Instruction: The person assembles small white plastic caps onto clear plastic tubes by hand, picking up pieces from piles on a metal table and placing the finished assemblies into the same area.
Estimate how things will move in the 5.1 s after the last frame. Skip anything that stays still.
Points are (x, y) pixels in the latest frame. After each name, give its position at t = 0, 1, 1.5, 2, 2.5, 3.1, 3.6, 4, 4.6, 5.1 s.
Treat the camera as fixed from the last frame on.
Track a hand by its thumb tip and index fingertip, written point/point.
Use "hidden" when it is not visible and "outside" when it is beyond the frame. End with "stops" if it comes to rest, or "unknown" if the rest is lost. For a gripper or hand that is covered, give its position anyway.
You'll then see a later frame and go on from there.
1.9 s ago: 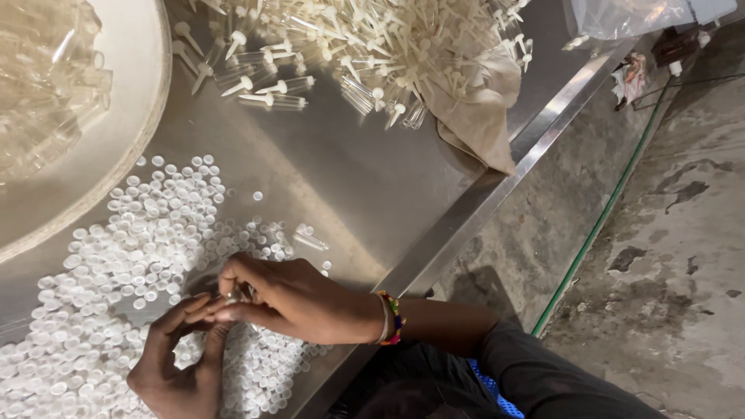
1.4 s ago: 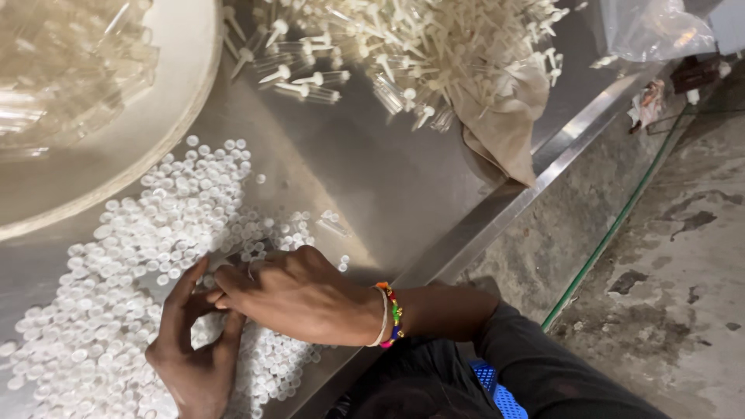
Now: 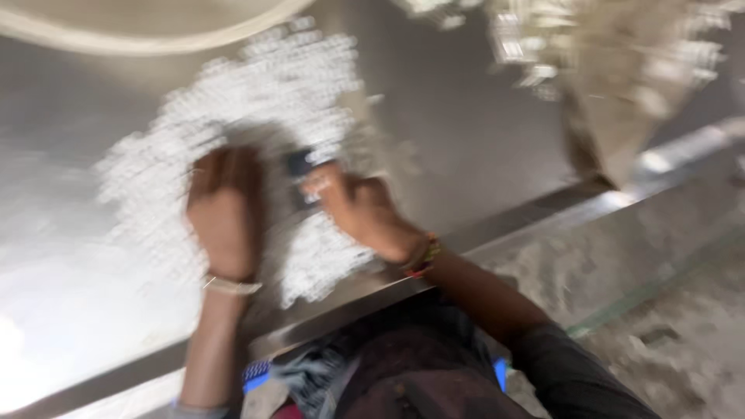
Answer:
bunch of capped clear tubes: (317, 184) (342, 180) (390, 169) (394, 174) (388, 39) (365, 149) (406, 174) (371, 179) (340, 192) (383, 168)
left hand: (253, 165)/(251, 153) (262, 162)/(250, 157) (262, 157)/(252, 156) (316, 188)/(317, 180) (263, 173)/(274, 124) (268, 170)/(265, 153) (324, 194)/(328, 181) (309, 174)/(319, 182) (285, 186)/(284, 177) (275, 180)/(280, 164)
right hand: (319, 191)/(320, 180) (333, 190)/(336, 171) (372, 169)/(374, 154) (374, 169)/(384, 157) (383, 35)/(380, 36) (341, 146)/(350, 149) (376, 164)/(397, 180) (342, 163)/(362, 173) (312, 192)/(331, 188) (359, 169)/(362, 164)

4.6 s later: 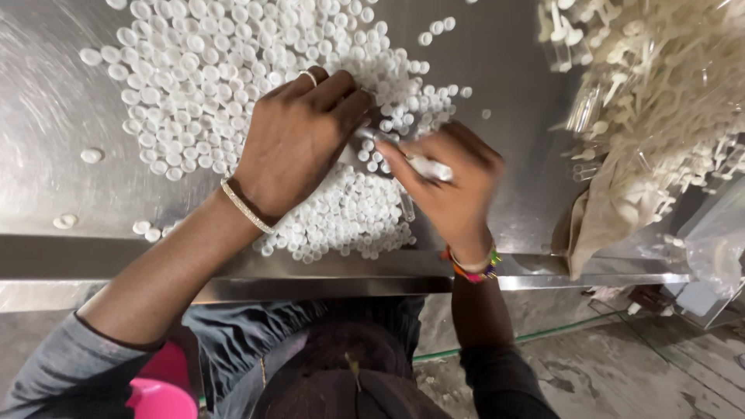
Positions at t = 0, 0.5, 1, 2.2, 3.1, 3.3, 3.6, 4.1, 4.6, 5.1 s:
bunch of capped clear tubes: (431, 169) (453, 161) (454, 188) (487, 197) (466, 205) (439, 186) (494, 195) (414, 177) (426, 173) (616, 72)
left hand: (351, 123)/(358, 114) (349, 111)/(367, 98) (398, 170)/(416, 148) (382, 107)/(383, 94) (409, 172)/(400, 151) (408, 164)/(403, 144) (404, 163)/(401, 142) (379, 132)/(389, 114) (371, 126)/(378, 112) (348, 137)/(357, 93)
right hand: (400, 151)/(421, 159) (428, 148)/(433, 146) (428, 175)/(434, 177) (458, 171)/(470, 175) (427, 174)/(438, 179) (421, 164)/(429, 169) (454, 166)/(464, 175) (400, 155)/(407, 166) (429, 108)/(438, 135) (593, 75)/(636, 50)

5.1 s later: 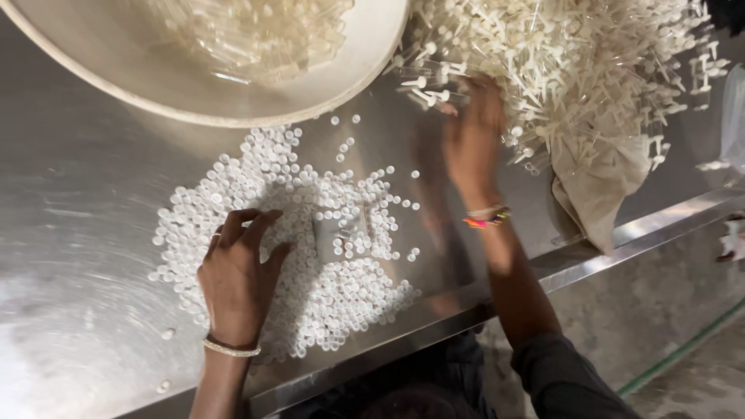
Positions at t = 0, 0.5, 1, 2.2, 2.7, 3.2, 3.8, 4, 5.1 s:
bunch of capped clear tubes: hidden hidden (352, 244) (472, 209) (420, 235) (385, 240) (360, 244) (444, 233) (412, 228)
left hand: (287, 245)/(275, 216) (285, 235)/(282, 225) (323, 255)/(330, 243) (297, 231)/(298, 224) (316, 229)/(320, 226) (317, 248)/(316, 241) (315, 235)/(316, 226) (316, 233)/(311, 229) (331, 243)/(331, 237)
right hand: (447, 109)/(458, 81) (426, 179)/(419, 162) (361, 253)/(361, 239) (439, 227)/(439, 212) (408, 247)/(404, 226) (354, 239)/(365, 228) (336, 245)/(344, 226) (422, 212)/(427, 205) (391, 208)/(396, 191)

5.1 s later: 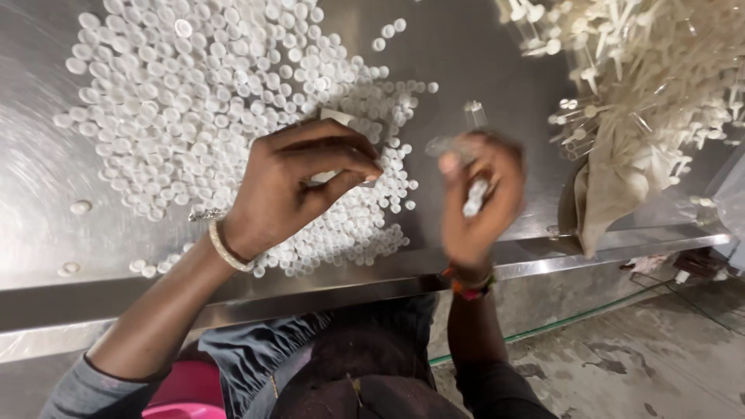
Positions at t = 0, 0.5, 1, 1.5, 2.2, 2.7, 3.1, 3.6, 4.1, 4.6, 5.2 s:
bunch of capped clear tubes: (475, 196) (402, 214) (549, 224) (532, 160) (431, 226) (395, 204) (499, 81) (447, 231) (428, 209) (498, 213) (479, 196)
left hand: (372, 178)/(377, 172) (331, 139)/(340, 131) (335, 133)/(334, 125) (349, 142)/(334, 152) (381, 182)/(372, 159) (315, 126)/(325, 120) (313, 125)/(309, 123) (366, 180)/(377, 169) (331, 126)/(332, 108) (311, 122)/(307, 120) (347, 163)/(359, 142)
right hand: (455, 159)/(479, 143) (353, 186)/(380, 178) (507, 206)/(522, 192) (530, 151)/(536, 140) (406, 194)/(428, 192) (372, 189)/(392, 177) (510, 95)/(508, 47) (405, 201)/(431, 191) (386, 179)/(408, 174) (467, 177)/(484, 175) (483, 182)/(499, 160)

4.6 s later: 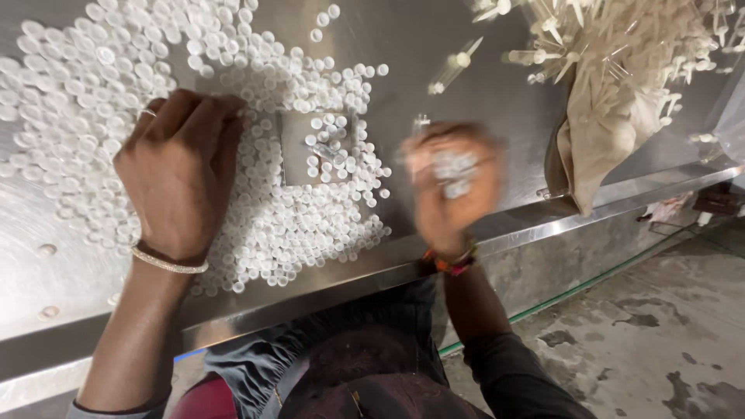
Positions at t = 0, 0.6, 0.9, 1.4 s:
bunch of capped clear tubes: (454, 172) (442, 159) (376, 219) (355, 203)
left hand: (237, 113)/(232, 112) (282, 150)/(289, 124) (300, 158)/(310, 130) (278, 154)/(284, 125)
right hand: (415, 140)/(432, 135) (445, 143)/(456, 116) (339, 182)/(349, 169) (314, 175)/(323, 163)

